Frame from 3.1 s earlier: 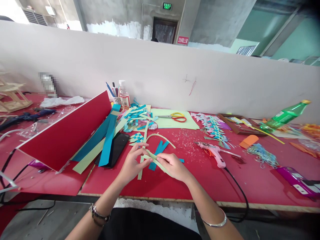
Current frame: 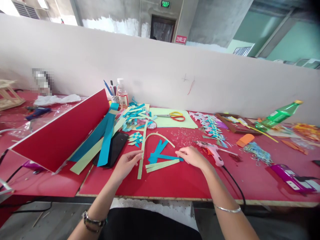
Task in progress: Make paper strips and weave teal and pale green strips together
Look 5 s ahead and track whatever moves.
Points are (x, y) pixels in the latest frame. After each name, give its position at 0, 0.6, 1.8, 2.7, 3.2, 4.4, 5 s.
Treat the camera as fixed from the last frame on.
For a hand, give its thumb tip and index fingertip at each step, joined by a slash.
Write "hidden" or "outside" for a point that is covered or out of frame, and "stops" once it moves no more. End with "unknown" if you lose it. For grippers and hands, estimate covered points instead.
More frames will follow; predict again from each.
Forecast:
pale green paper strip: (159, 135) (154, 124) (168, 149) (167, 156) (164, 163) (165, 163) (161, 157)
left hand: (142, 154)/(144, 155) (140, 155)/(142, 157) (163, 147)/(165, 153) (155, 160)/(158, 163) (156, 163)/(157, 169) (157, 160)/(155, 164) (156, 154)/(157, 158)
right hand: (176, 151)/(181, 159) (157, 131)/(154, 131) (171, 138)/(165, 136) (169, 165)/(163, 154) (159, 162)/(159, 164) (165, 162)/(165, 162) (158, 161)/(163, 166)

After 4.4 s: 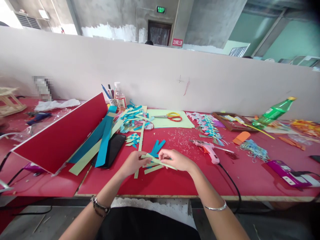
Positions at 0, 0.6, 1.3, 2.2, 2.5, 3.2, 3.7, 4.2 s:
pale green paper strip: (158, 161) (154, 155) (155, 156) (152, 156) (153, 154) (154, 152) stops
left hand: (153, 159)/(151, 163) (151, 152)/(153, 157) (150, 153)/(150, 160) (146, 153)/(147, 157) (140, 151)/(142, 155) (137, 150)/(138, 154) (135, 150)/(136, 152) (137, 151)/(139, 153)
right hand: (160, 161)/(160, 161) (153, 160)/(158, 165) (152, 159)/(157, 163) (156, 159)/(157, 165) (164, 156)/(165, 161) (170, 153)/(171, 157) (174, 148)/(172, 154) (176, 149)/(175, 156)

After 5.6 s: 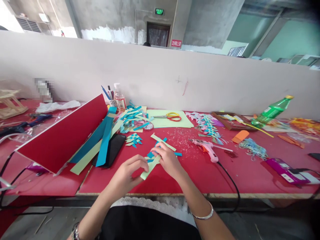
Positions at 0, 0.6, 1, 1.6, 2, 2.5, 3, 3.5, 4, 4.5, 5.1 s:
pale green paper strip: (150, 167) (156, 156) (162, 143) (150, 163) (158, 158) (159, 160) (160, 169) (157, 174) (156, 175) (154, 172) (154, 170)
left hand: (145, 172)/(148, 173) (159, 163)/(159, 147) (120, 148)/(111, 136) (141, 150)/(143, 141) (158, 162)/(160, 160) (151, 164)/(146, 170) (158, 172)/(158, 175) (148, 176)/(147, 183) (152, 179)/(150, 184) (150, 174)/(151, 172) (149, 168)/(150, 173)
right hand: (155, 154)/(149, 152) (156, 149)/(152, 148) (167, 150)/(164, 152) (160, 170)/(157, 164) (162, 159)/(163, 164) (174, 159)/(177, 163) (161, 172)/(157, 172) (166, 171)/(168, 179) (153, 179)/(151, 172) (153, 173)/(154, 178) (158, 170)/(156, 172)

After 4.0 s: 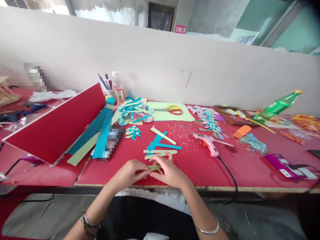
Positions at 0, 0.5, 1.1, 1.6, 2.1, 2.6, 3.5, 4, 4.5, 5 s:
pale green paper strip: (160, 153) (160, 153) (160, 153) (160, 153) (160, 153) (160, 153) (160, 153) (160, 153) (157, 153) (159, 121)
pale green paper strip: (155, 168) (153, 165) (153, 163) (153, 161) (153, 157) (153, 155) (157, 159) (159, 161) (142, 145) (147, 137)
left hand: (150, 172)/(149, 177) (149, 167)/(150, 165) (147, 162)/(148, 166) (147, 160)/(148, 164) (142, 157)/(143, 160) (136, 154)/(138, 156) (137, 159)/(138, 162) (163, 166)/(161, 172) (149, 135)/(153, 145) (153, 127)/(157, 134)
right hand: (151, 173)/(149, 165) (151, 166)/(153, 171) (157, 164)/(155, 166) (158, 161)/(158, 167) (166, 157)/(165, 160) (170, 153)/(169, 156) (177, 156)/(181, 164) (166, 154)/(166, 158) (169, 154)/(170, 156) (168, 112)/(170, 108)

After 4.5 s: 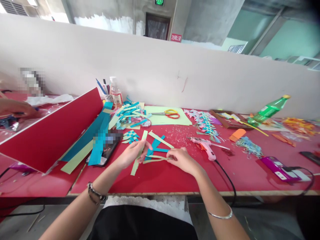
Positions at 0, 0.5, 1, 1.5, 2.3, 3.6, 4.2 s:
pale green paper strip: (156, 159) (157, 126) stops
pale green paper strip: (140, 151) (145, 142) (149, 139) (147, 136) (148, 132) (142, 124) (145, 126)
teal paper strip: (162, 150) (162, 150) (167, 140) (163, 122) (159, 120) (158, 133) (157, 136)
left hand: (147, 140)/(152, 151) (152, 132)/(155, 139) (150, 132)/(151, 139) (151, 134)/(153, 134) (149, 135)/(149, 132) (150, 141)/(149, 137) (153, 143)/(156, 131)
right hand: (167, 159)/(168, 161) (166, 117)/(168, 113) (174, 148)/(172, 146) (173, 132)/(170, 133) (169, 130)/(166, 132) (162, 139)/(162, 140) (159, 143)/(157, 139)

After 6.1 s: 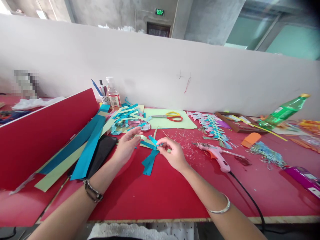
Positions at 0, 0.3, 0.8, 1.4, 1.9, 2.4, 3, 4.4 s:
pale green paper strip: (146, 140) (144, 139) (140, 137) (142, 138) (146, 141) (150, 140) (150, 142) (156, 148)
teal paper strip: (151, 143) (150, 149) (150, 146) (150, 148) (160, 144) (159, 145) (146, 153) (144, 155)
left hand: (141, 136)/(141, 128) (137, 137)/(138, 126) (138, 139)/(139, 123) (140, 138)/(142, 125) (153, 149)/(149, 126) (150, 142)/(147, 136) (148, 140)/(148, 144) (152, 146)/(156, 144)
right hand: (159, 147)/(157, 146) (162, 144)/(162, 143) (158, 149)/(156, 149) (154, 153)/(151, 144) (159, 144)/(157, 143) stops

